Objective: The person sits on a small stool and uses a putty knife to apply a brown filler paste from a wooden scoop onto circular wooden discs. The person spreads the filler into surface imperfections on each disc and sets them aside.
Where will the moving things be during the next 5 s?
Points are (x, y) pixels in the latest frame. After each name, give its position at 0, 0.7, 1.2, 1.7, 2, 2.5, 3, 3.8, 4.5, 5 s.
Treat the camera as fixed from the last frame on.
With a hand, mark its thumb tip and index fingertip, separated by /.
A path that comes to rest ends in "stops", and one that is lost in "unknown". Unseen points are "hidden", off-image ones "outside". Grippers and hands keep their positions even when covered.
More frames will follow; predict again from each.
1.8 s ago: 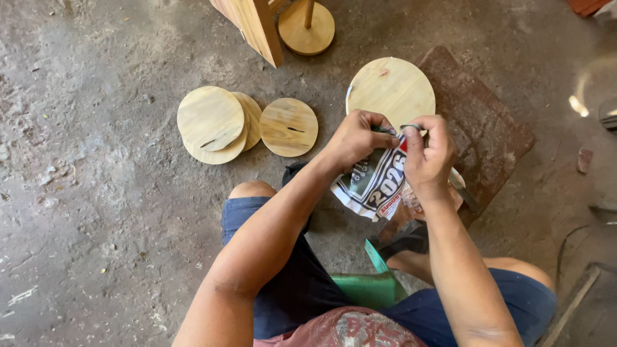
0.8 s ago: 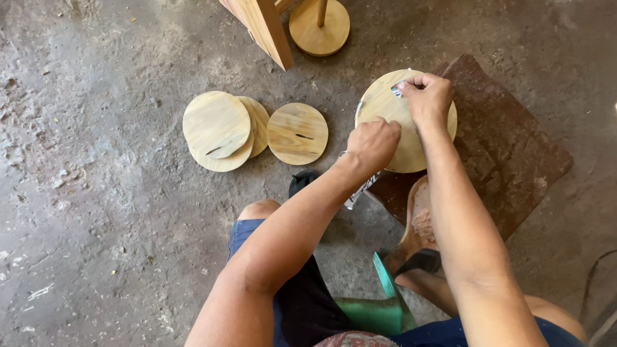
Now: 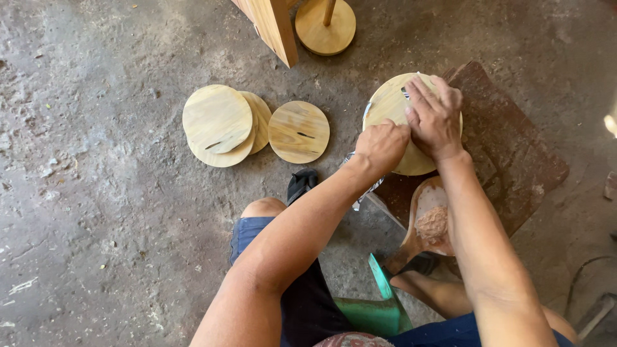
large pale wooden disc: (413, 123) (413, 123) (413, 123) (413, 123) (413, 123) (413, 123) (415, 126) (432, 125) (510, 235) (451, 257)
printed paper sheet marked 2026: (364, 191) (363, 192) (360, 134) (360, 136) (317, 155) (345, 148) (349, 153) (378, 165) (360, 209) (339, 258)
small dark printed paper scrap: (405, 93) (407, 91) (407, 91) (407, 91) (407, 91) (407, 91) (407, 91) (420, 86) hidden hidden
left hand: (394, 142)/(396, 139) (397, 144)/(397, 143) (349, 90)/(348, 96) (349, 99)/(354, 101) (332, 102)/(338, 100) (368, 103)/(363, 112) (369, 105)/(360, 112) (410, 116)/(407, 119) (455, 210)/(446, 171) (385, 200)/(382, 192)
right hand: (407, 104)/(408, 83) (402, 120)/(418, 82) (406, 121)/(414, 85) (407, 121)/(412, 91) (408, 121)/(412, 90) (410, 122)/(414, 93) (406, 120)/(417, 84) (415, 185)/(449, 145) (547, 242)/(555, 236) (527, 221)/(543, 209)

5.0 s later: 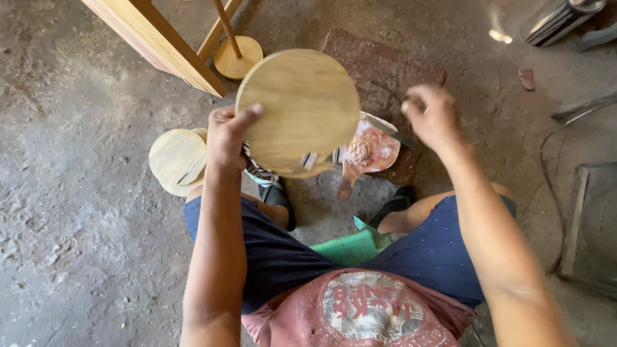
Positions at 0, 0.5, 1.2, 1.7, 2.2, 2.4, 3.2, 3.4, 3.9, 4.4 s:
large pale wooden disc: (298, 113) (279, 103) (310, 121) (302, 125) (292, 114) (288, 112) (290, 116) (289, 115) (285, 115) (293, 124)
printed paper sheet marked 2026: (258, 170) (264, 164) (283, 182) (278, 181) (245, 170) (243, 169) (244, 171) (241, 170) (238, 171) hidden
putty knife with dark handle: (393, 133) (385, 95) (274, 110) (298, 123) (297, 116) (293, 117) (293, 120) (295, 118) (287, 121) (284, 125)
left hand: (261, 110)/(266, 112) (254, 113)/(261, 119) (291, 133)/(296, 135) (286, 134)/(290, 133) (289, 139)/(289, 138) (289, 141)/(286, 137) (293, 146)/(288, 142) (292, 146)/(287, 141) (289, 144)/(283, 142) (289, 141)/(286, 142)
right hand: (403, 103)/(410, 91) (414, 118)/(410, 106) (308, 129)/(289, 113) (333, 131)/(307, 119) (339, 124)/(316, 113) (335, 124)/(311, 114) (330, 125)/(311, 117) (330, 122)/(308, 114) (328, 131)/(305, 119) (330, 132)/(310, 121)

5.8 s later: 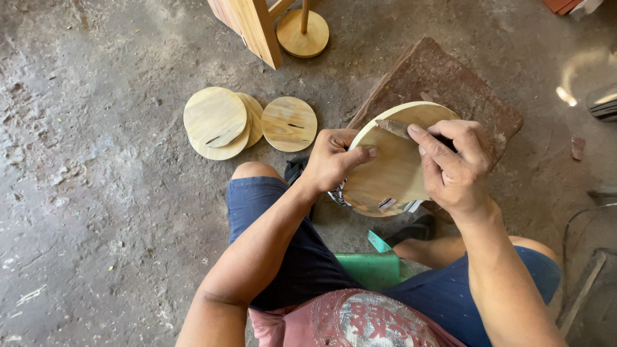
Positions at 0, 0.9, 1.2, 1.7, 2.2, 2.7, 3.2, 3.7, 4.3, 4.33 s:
large pale wooden disc: (400, 159) (398, 158) (398, 159) (401, 163) (403, 156) (393, 160) (375, 130) (359, 91) (379, 77) (384, 76)
printed paper sheet marked 2026: (338, 196) (322, 174) (317, 167) (317, 169) (315, 169) (327, 177) (338, 184) (346, 162) (529, 158) (529, 159)
putty knife with dark handle: (405, 131) (443, 147) (439, 151) (434, 150) (435, 154) (446, 158) (439, 159) (443, 172) stops
left hand: (373, 153)/(374, 152) (379, 166)/(377, 160) (382, 170)/(368, 167) (380, 174)/(366, 171) (380, 174)/(370, 171) (377, 168)/(376, 162) (346, 123)/(351, 130) (311, 105)/(320, 102) (363, 95)/(362, 95) (369, 94)/(367, 95)
right hand: (424, 143)/(410, 130) (475, 162)/(450, 146) (462, 163)/(438, 148) (457, 159)/(430, 147) (458, 170)/(438, 155) (464, 172)/(450, 158) (444, 171)/(447, 157) (355, 175)/(364, 187) (568, 170)/(570, 154) (567, 171)/(571, 156)

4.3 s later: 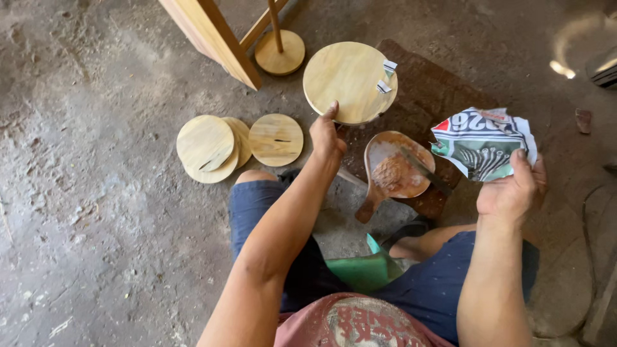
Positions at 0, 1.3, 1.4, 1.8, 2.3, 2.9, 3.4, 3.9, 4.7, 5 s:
large pale wooden disc: (350, 83) (381, 80) (381, 80) (381, 80) (381, 80) (381, 80) (381, 80) (383, 82) (367, 130) (352, 128)
printed paper sheet marked 2026: (484, 145) (378, 168) (379, 170) (371, 193) (358, 200) (354, 211) (287, 113) (328, 96) (336, 184) (330, 186)
small white striped paper scrap: hidden hidden hidden hidden hidden hidden (398, 145) (401, 149) (377, 185) (356, 176)
left hand: (334, 103)/(336, 103) (372, 160)/(370, 161) (368, 167)/(366, 166) (369, 182)/(366, 176) (373, 175)/(372, 176) (372, 185)/(374, 180) (304, 89)/(295, 97) (354, 73)/(342, 79) (332, 136)/(338, 143) (321, 136)/(329, 140)
right hand: (521, 151)/(524, 136) (395, 178)/(397, 159) (384, 178)/(389, 161) (378, 179)/(378, 171) (375, 178)/(379, 177) (378, 174)/(382, 175) (398, 145)/(398, 137) (406, 152)/(408, 146) (383, 184)/(388, 178) (363, 177)/(367, 171)

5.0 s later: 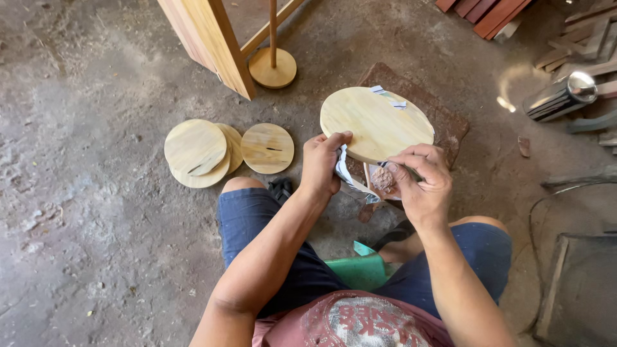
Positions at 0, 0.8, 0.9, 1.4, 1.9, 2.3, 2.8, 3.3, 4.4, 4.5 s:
large pale wooden disc: (377, 124) (370, 129) (371, 129) (376, 123) (368, 127) (376, 127) (372, 123) (363, 111) (369, 100) (351, 100)
printed paper sheet marked 2026: (351, 178) (344, 181) (345, 182) (349, 189) (348, 189) (349, 192) (353, 198) (347, 191) (342, 188) (328, 184)
small white striped paper scrap: (383, 165) (373, 167) (373, 167) (382, 167) (389, 150) (384, 156) (390, 157) (386, 141) (384, 163) (363, 160)
left hand: (346, 131)/(352, 136) (339, 134)/(348, 134) (340, 135)/(348, 134) (343, 139)/(351, 136) (340, 141)/(344, 147) (347, 140)/(351, 146) (349, 144)/(350, 151) (337, 145)/(338, 156) (339, 149)/(344, 137) (320, 135)/(324, 131)
right hand: (389, 166)/(394, 160) (382, 170)/(382, 170) (380, 171)/(377, 169) (391, 167)/(385, 162) (390, 169)/(394, 137) (383, 160)/(384, 150) (387, 160)/(386, 151) (412, 160)/(445, 123) (469, 128)/(487, 111) (468, 138)/(484, 122)

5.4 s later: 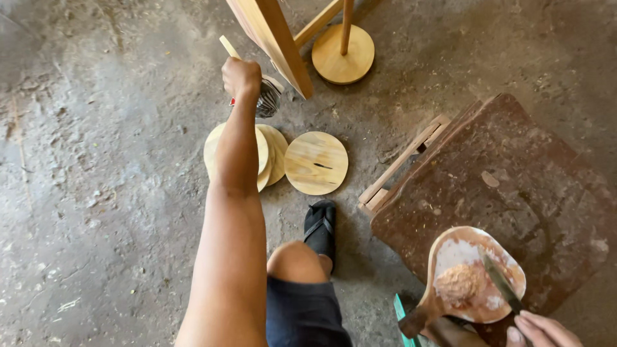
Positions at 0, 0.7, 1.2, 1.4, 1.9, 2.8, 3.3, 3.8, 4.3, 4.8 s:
large pale wooden disc: (237, 62) (266, 71) (267, 84) stops
printed paper sheet marked 2026: (264, 97) (282, 111) (241, 211) (153, 261) outside outside (594, 256) (547, 230) stops
small wooden disc with dark cracks: (316, 163) (316, 163) (316, 163) (316, 163) (316, 163) (316, 163) (315, 164) (314, 164) (305, 165) (405, 226)
left hand: (247, 64)/(243, 68) (276, 76)/(266, 80) (223, 180)/(217, 174) (228, 244)/(207, 235) outside (442, 296)/(447, 281) (323, 268)/(337, 257) (297, 171)/(292, 176) (285, 195)/(294, 184) (331, 264)/(324, 249)
right hand: (517, 318)/(524, 313) (487, 311)/(491, 306) (344, 291)/(344, 274) (295, 319)/(304, 287) outside outside outside (607, 263)/(609, 265) (602, 262)/outside (519, 313)/(536, 299)

